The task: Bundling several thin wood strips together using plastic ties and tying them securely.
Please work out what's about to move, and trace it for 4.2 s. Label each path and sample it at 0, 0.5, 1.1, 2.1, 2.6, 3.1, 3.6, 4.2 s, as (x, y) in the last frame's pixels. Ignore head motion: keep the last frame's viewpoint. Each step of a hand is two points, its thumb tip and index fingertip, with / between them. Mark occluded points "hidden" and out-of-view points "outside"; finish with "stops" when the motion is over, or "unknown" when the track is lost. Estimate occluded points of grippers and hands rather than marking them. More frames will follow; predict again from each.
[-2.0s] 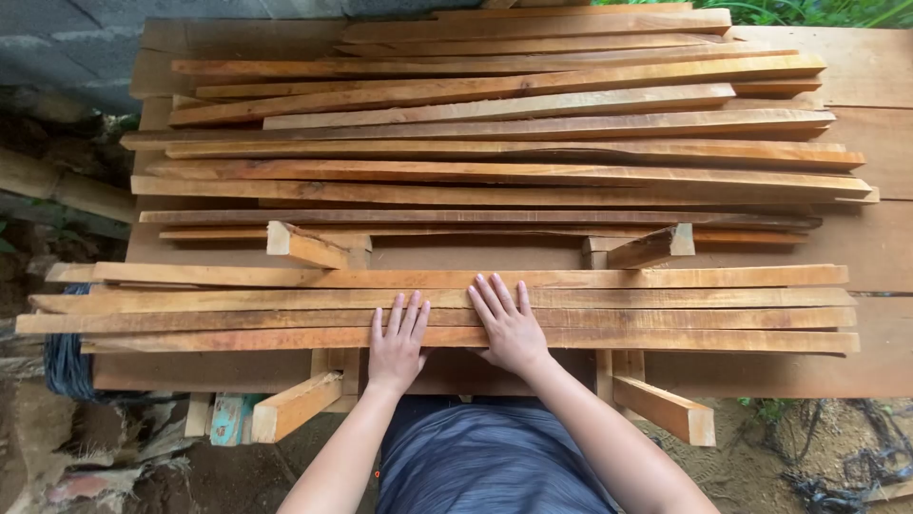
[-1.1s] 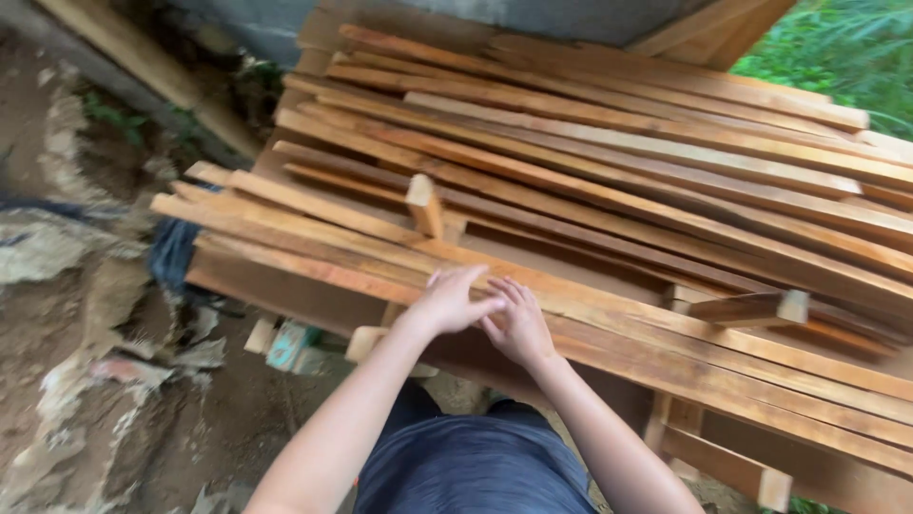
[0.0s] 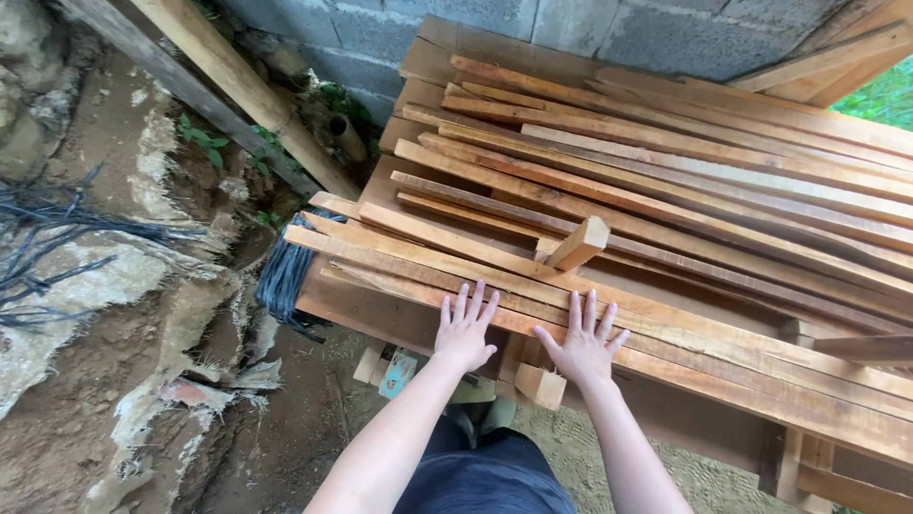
black plastic tie: hidden hidden hidden hidden (287, 272) (305, 276) (313, 280) (274, 246)
left hand: (493, 350)/(495, 291) (469, 336)/(470, 299) (260, 278)/(235, 257) (288, 278)/(256, 251) (287, 281)/(259, 254) (290, 274)/(258, 251) (275, 271)/(276, 270) (275, 269)/(270, 255)
right hand: (534, 328)/(577, 292) (531, 304)/(550, 282) (300, 282)/(319, 284) (317, 280)/(317, 287) (281, 295)/(278, 295) (294, 291)/(293, 288) (301, 289)/(304, 287) (253, 246)/(255, 247)

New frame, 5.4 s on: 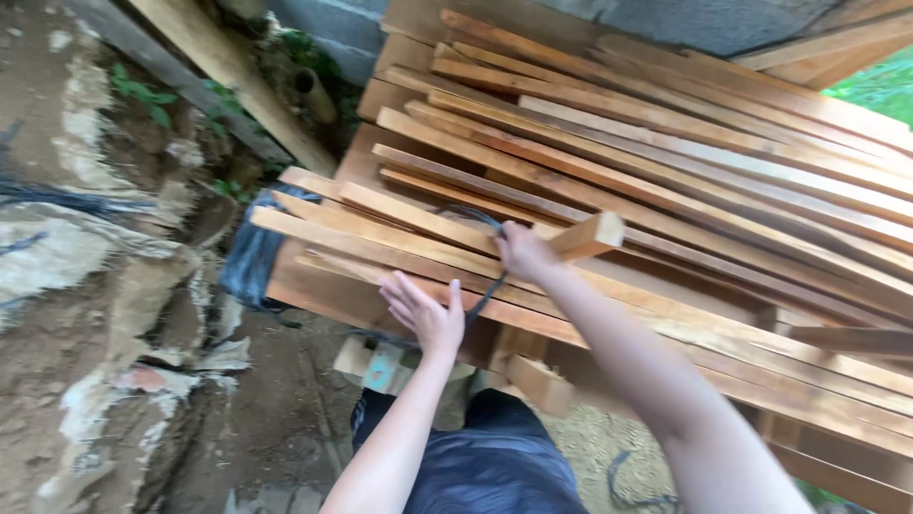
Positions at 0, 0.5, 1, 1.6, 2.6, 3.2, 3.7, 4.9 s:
black plastic tie: (495, 283) (513, 294) (498, 277) (491, 268) (505, 272) (513, 274) (518, 293) (532, 306)
left hand: (458, 282)/(395, 269) (480, 280)/(456, 292) (469, 283)/(457, 283) (456, 282)/(450, 281) (423, 293)/(446, 275) (429, 287)/(449, 266) (440, 320)/(451, 303) (475, 336)/(471, 343)
right hand: (497, 239)/(503, 237) (502, 237)/(505, 246) (478, 226)/(483, 225) (453, 251)/(477, 243) (482, 233)/(483, 238) (472, 233)/(472, 241) (507, 271)/(519, 242) (521, 253)/(513, 247)

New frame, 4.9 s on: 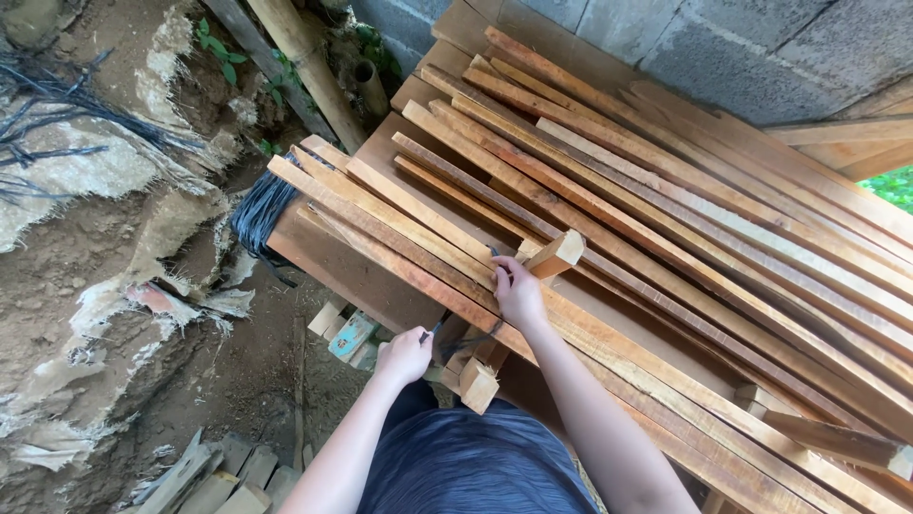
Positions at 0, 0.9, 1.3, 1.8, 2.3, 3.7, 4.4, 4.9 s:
black plastic tie: (494, 326) (471, 278) (466, 274) (477, 253) (478, 235) (474, 270) stops
left hand: (431, 337)/(426, 344) (470, 317)/(473, 291) (459, 295)/(460, 295) (440, 317)/(436, 320) (457, 290)/(445, 296) (495, 237)/(488, 240) (483, 264)/(472, 252) (442, 259)/(429, 260)
right hand: (497, 270)/(492, 262) (448, 316)/(441, 304) (496, 271)/(494, 237) (491, 252)/(489, 249) (484, 248)/(479, 249) (481, 259)/(477, 250) (483, 254)/(481, 264) (476, 254)/(479, 262)

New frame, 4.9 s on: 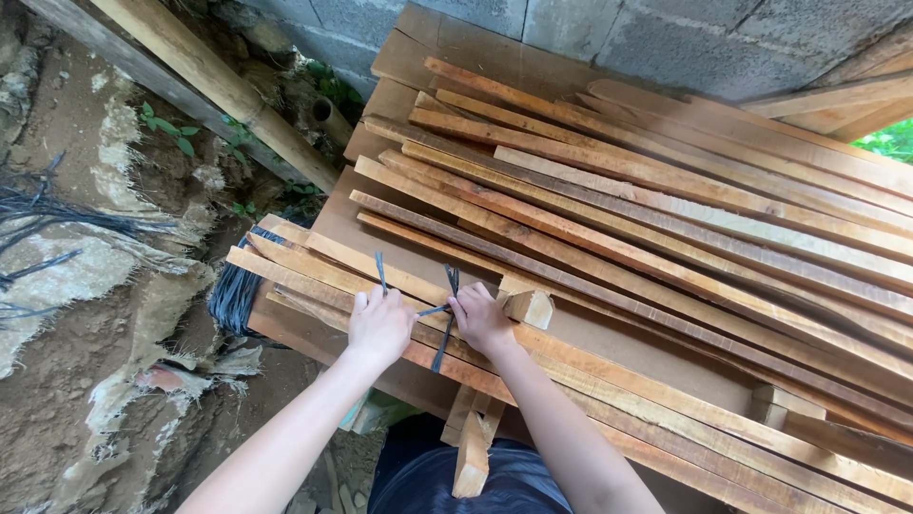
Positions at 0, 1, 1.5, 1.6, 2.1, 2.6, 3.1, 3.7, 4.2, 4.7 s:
black plastic tie: (448, 317) (448, 317) (446, 315) (444, 312) (444, 323) (441, 316) (456, 319) (461, 299) stops
left hand: (414, 320)/(402, 321) (453, 309)/(449, 305) (449, 310)/(445, 322) (446, 305)/(444, 317) (455, 316)/(447, 322) (443, 307)/(437, 309) (465, 292)/(456, 314) (456, 312)/(451, 330) (458, 290)/(442, 315) (459, 306)/(454, 323)
right hand: (449, 300)/(456, 306) (455, 296)/(457, 300) (456, 294)/(461, 287) (453, 305)/(456, 295) (458, 315)/(453, 311) (450, 315)/(445, 300) (470, 282)/(469, 286) (471, 264)/(475, 276) (471, 254)/(463, 266) (471, 268)/(464, 271)

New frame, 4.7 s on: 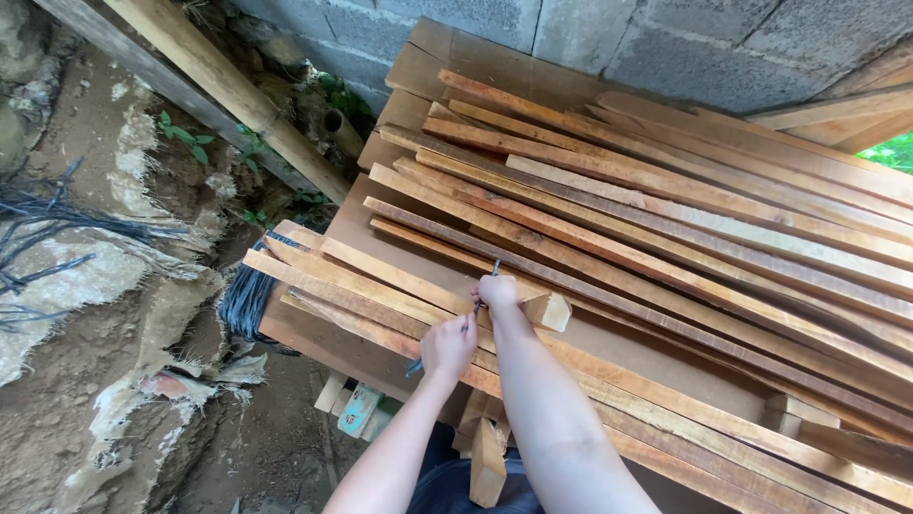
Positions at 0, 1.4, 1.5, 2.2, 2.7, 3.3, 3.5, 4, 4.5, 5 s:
left hand: (473, 317)/(468, 334) (473, 322)/(469, 342) (473, 320)/(469, 340) (468, 327)/(464, 343) (485, 327)/(482, 351) (469, 304)/(465, 316) (471, 301)/(467, 314) (473, 307)/(469, 320) stops

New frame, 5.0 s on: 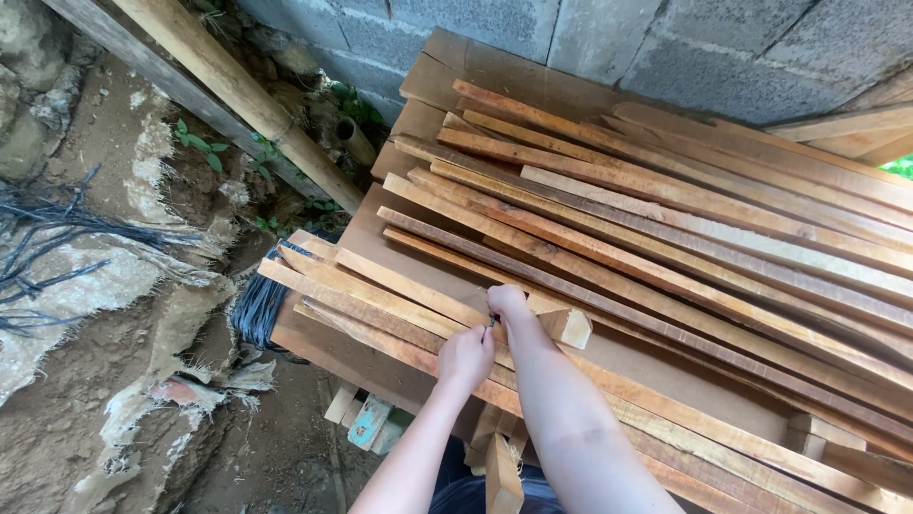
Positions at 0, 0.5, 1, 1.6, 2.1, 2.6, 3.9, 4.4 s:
left hand: (490, 330)/(484, 344) (488, 326)/(481, 339) (489, 333)/(484, 342) (487, 333)/(481, 343) (481, 349)/(489, 350) (471, 377)/(469, 404) (429, 285)/(431, 297) (490, 259)/(487, 256)

